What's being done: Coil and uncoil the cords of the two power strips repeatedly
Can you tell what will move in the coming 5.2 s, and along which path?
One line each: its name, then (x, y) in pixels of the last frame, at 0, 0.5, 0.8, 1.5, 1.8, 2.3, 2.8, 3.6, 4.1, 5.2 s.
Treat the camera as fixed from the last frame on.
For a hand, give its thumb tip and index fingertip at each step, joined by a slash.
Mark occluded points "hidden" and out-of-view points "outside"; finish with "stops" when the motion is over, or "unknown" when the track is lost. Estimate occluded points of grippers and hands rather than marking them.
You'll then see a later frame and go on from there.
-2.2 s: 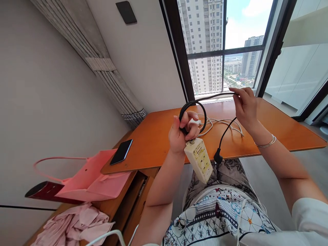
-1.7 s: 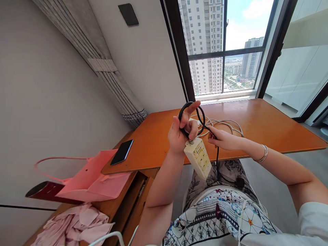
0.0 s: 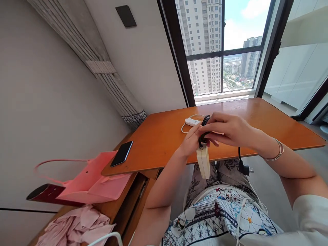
cream power strip with black cord: (203, 161) (199, 174) (198, 173) (199, 172) (201, 170) (201, 169) (199, 169) (198, 155) (205, 167) (207, 160)
left hand: (203, 125)/(207, 133) (195, 116)/(197, 133) (191, 114)/(195, 129) (194, 117)/(193, 131) (195, 119)/(195, 131) (194, 119)/(194, 131) (186, 116)/(190, 130) (182, 115)/(188, 124) (205, 125)/(212, 141) (211, 123)/(210, 130)
right hand: (206, 136)/(197, 133) (206, 126)/(201, 125) (208, 123)/(205, 122) (212, 120)/(207, 120) (209, 125)/(207, 120) (211, 126)/(205, 123) (218, 124)/(214, 126) (219, 145)/(208, 141) (206, 130)/(200, 119) (205, 124)/(212, 120)

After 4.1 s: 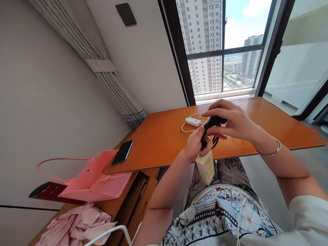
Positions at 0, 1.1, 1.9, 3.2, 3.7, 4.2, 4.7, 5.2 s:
cream power strip with black cord: (206, 166) (208, 159) (210, 155) (221, 126) (221, 126) (218, 128) (220, 124) (221, 123)
left hand: (206, 124)/(212, 140) (212, 122)/(211, 129) (186, 111)/(192, 122) (206, 121)/(212, 127) (206, 123)/(210, 131) (216, 136)/(215, 128) (215, 127)/(214, 124) (214, 124)/(215, 125)
right hand: (206, 130)/(200, 119) (205, 124)/(213, 120) (212, 152)/(208, 147) (221, 127)/(222, 122) (220, 126)/(220, 121) (217, 129)/(218, 124) (218, 125)/(221, 121) (220, 122)/(221, 120)

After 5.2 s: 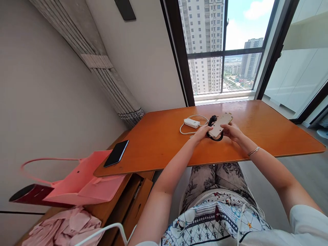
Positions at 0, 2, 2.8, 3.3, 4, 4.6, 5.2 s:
cream power strip with black cord: (220, 125) (241, 108) stops
white power strip with white cord: (192, 123) (192, 123) (191, 122) (192, 123) (206, 122) (191, 140) (207, 135)
left hand: (213, 127)/(214, 127) (197, 125)/(201, 124) (201, 130)/(199, 135) (200, 135)/(195, 142) (198, 123)/(200, 117) (187, 119)/(190, 117) (211, 140)/(225, 126)
right hand: (219, 125)/(221, 122) (242, 111)/(245, 110) (207, 121)/(209, 125) (213, 128)/(213, 126) (219, 100)/(218, 100) (219, 119)/(216, 117) (214, 135)/(211, 132)

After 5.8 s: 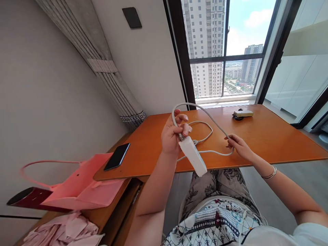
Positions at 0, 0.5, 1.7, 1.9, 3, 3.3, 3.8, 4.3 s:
white power strip with white cord: (193, 156) (200, 158) (192, 182) (191, 179) (202, 179) (201, 174) (199, 177) (198, 176)
left hand: (185, 128)/(183, 114) (205, 130)/(211, 119) (217, 159)/(214, 154) (217, 153)/(212, 151) (211, 129)/(208, 143) (188, 120)/(188, 136) (179, 122)/(182, 138) (181, 124)/(184, 139)
right hand: (228, 138)/(225, 139) (223, 142)/(218, 137) (217, 152)/(209, 132) (217, 145)/(213, 139) (218, 135)/(213, 137) (223, 142)/(219, 141) (241, 114)/(236, 114) (216, 147)/(213, 140)

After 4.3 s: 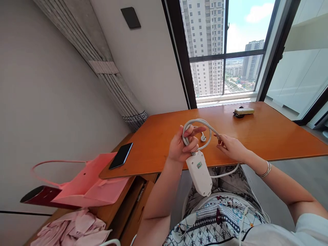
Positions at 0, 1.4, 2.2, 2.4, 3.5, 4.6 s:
white power strip with white cord: (199, 173) (201, 159) (199, 169) (196, 164) (198, 180) (199, 164)
left hand: (181, 122)/(184, 137) (175, 121)/(182, 139) (211, 142)/(211, 135) (210, 140)/(208, 138) (192, 130)/(192, 143) (180, 128)/(187, 137)
right hand: (217, 145)/(213, 137) (217, 155)/(210, 144) (215, 174)/(205, 163) (215, 174)/(204, 153) (220, 142)/(217, 140) (218, 161)/(211, 156)

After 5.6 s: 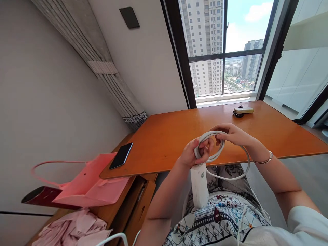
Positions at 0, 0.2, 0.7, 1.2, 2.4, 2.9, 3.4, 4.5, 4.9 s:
white power strip with white cord: (199, 184) (199, 185) (201, 184) (202, 183) (209, 183) (202, 174) (200, 164) (201, 164) (199, 186)
left hand: (198, 139)/(201, 149) (198, 135)/(199, 145) (200, 138)/(199, 143) (202, 141)/(201, 145) (207, 139)/(210, 147) (172, 121)/(181, 131) (176, 123)/(184, 134) (206, 137)/(203, 139) (206, 150)/(212, 153)
right hand: (214, 138)/(208, 136) (217, 136)/(211, 136) (217, 145)/(210, 137) (220, 129)/(211, 139) (226, 129)/(222, 141) (222, 142)/(220, 136) (223, 148)/(215, 144) (222, 161)/(217, 160) (215, 135)/(211, 134)

